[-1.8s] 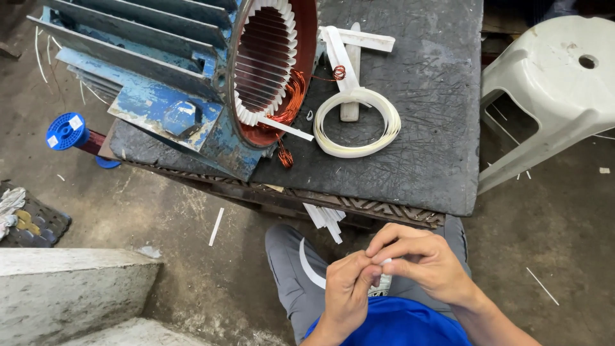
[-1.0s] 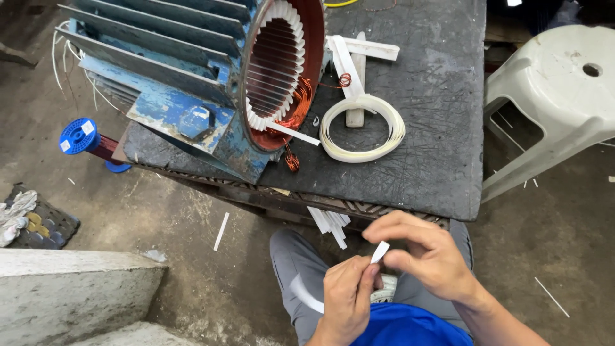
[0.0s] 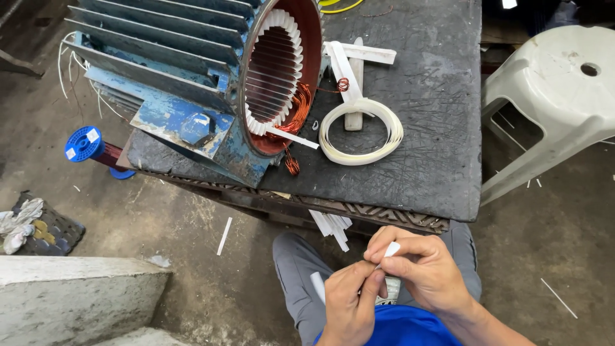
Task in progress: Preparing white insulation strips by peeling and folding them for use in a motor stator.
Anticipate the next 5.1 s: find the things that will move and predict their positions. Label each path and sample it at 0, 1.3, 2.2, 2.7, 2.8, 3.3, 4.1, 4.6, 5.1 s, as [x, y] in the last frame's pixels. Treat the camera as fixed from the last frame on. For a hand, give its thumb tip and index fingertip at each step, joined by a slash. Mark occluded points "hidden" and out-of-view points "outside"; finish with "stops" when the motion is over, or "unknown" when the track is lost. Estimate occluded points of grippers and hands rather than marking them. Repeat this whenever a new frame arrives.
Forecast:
white insulation strip: [322, 290] [311, 322] [324, 201] [362, 226] [365, 232] [380, 199] [385, 213] [408, 191] [385, 215]
left hand: [380, 270]/[384, 290] [373, 281]/[380, 292] [387, 247]/[393, 235] [396, 260]/[396, 271] [395, 263]/[394, 269] [392, 268]/[393, 281] [399, 258]/[402, 279] [400, 273]/[409, 282] [394, 261]/[405, 273]
right hand: [385, 261]/[377, 264] [495, 206]/[486, 206] [385, 260]/[385, 270] [397, 259]/[389, 251] [393, 262]/[385, 250] [400, 247]/[399, 248] [402, 257]/[392, 265] [411, 246]/[403, 244] [389, 250]/[381, 252]

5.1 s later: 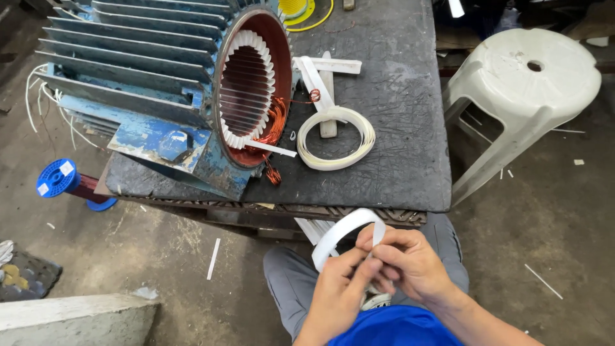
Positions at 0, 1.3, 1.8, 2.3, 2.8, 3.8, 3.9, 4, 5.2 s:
white insulation strip: [367, 215] [386, 251] [402, 235] [379, 263] [389, 251] [382, 260] [382, 247] [385, 249] [272, 261]
left hand: [379, 258]/[392, 269] [389, 278]/[396, 273] [384, 257]/[393, 274] [374, 277]/[387, 286] [380, 260]/[387, 275] [388, 263]/[393, 270] [380, 257]/[390, 266] [382, 258]/[392, 275] [228, 240]/[236, 233]
right hand: [375, 249]/[367, 253] [393, 240]/[381, 237] [389, 242]/[383, 246] [380, 244]/[380, 247] [388, 256]/[377, 252] [385, 249]/[382, 252] [385, 258]/[376, 253] [385, 256]/[375, 254] [331, 300]/[317, 276]

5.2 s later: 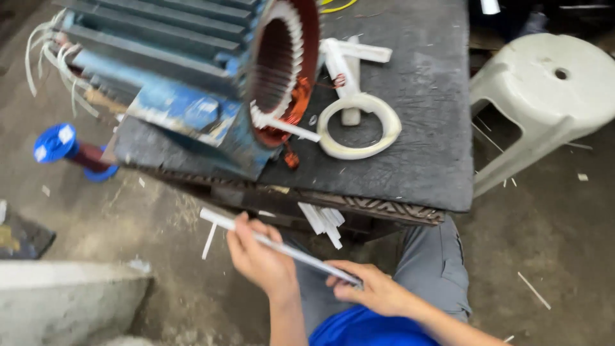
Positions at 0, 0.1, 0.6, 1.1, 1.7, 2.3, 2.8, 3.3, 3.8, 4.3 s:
white insulation strip: hidden hidden hidden hidden [337, 148] [383, 246] [364, 238] [307, 256] [324, 250] [302, 283]
left hand: [238, 222]/[246, 216] [248, 212]/[253, 212] [303, 232]/[302, 231] [310, 232]/[304, 227] [337, 258]/[342, 254] [364, 269]/[376, 244] [366, 244]/[359, 227] [372, 260]/[376, 251] [391, 271]/[385, 254] [383, 259]/[390, 267]
right hand: [336, 291]/[324, 266] [339, 274]/[331, 279] [332, 227]/[340, 215] [331, 254]/[329, 244] [358, 154]/[366, 154] [396, 276]/[392, 273] [388, 288]/[373, 260] [380, 256]/[377, 247] [385, 252]/[376, 253] [389, 251]/[376, 252]

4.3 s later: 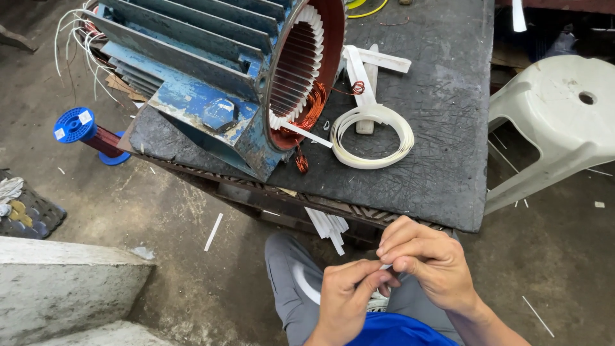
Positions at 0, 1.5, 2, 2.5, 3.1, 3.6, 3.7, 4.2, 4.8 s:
white insulation strip: [306, 286] [313, 317] [312, 305] [317, 314] [318, 314] [382, 293] [388, 300] [353, 248] [354, 200]
left hand: [389, 270]/[395, 279] [372, 270]/[383, 272] [386, 279]/[390, 279] [395, 286]/[399, 289] [384, 283]/[389, 285] [380, 297]/[386, 305] [389, 301]/[394, 293] [385, 318]/[380, 294] [393, 253]/[404, 253]
right hand: [396, 263]/[383, 263] [411, 262]/[399, 241] [393, 271]/[392, 272] [421, 271]/[411, 265] [386, 288]/[379, 281] [561, 222]/[552, 218] [495, 253]/[467, 243] [403, 275]/[412, 286] [432, 263]/[419, 249]

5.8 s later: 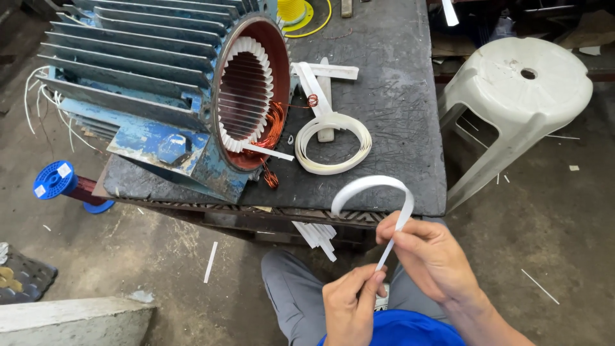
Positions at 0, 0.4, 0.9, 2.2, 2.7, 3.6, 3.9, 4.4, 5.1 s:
white insulation strip: [392, 182] [370, 202] [381, 231] [383, 204] [378, 213] [355, 239] [360, 241] [367, 254] [369, 244]
left hand: [380, 272]/[388, 273] [377, 253]/[394, 272] [380, 257]/[390, 276] [374, 259]/[387, 267] [370, 249]/[374, 278] [348, 276]/[362, 286] [357, 258]/[375, 246] [367, 266]/[378, 279] [367, 254]/[378, 257]
right hand: [395, 236]/[386, 234] [379, 244]/[364, 242] [379, 246]/[377, 248] [380, 238]/[374, 240] [369, 241]/[358, 234] [349, 244]/[343, 242] [355, 254]/[344, 249] [367, 247]/[357, 252] [373, 249]/[364, 241]

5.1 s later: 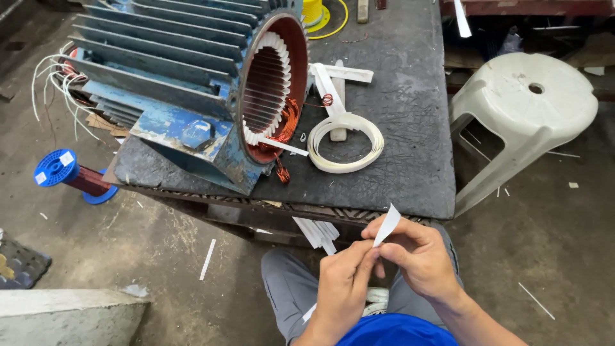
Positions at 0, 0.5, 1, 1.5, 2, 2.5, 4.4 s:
white insulation strip: [378, 241] [378, 252] [365, 268] [292, 244] hidden hidden hidden
left hand: [375, 250]/[386, 255] [376, 261]/[386, 267] [362, 275]/[372, 278] [271, 222]/[274, 226] [291, 248]/[294, 247] [308, 270]/[312, 271] unknown
right hand: [380, 247]/[372, 239] [389, 231]/[381, 229] [379, 230]/[369, 232] [329, 286]/[324, 267] [316, 225]/[323, 208] [363, 157]/[352, 149] [397, 280]/[385, 275]

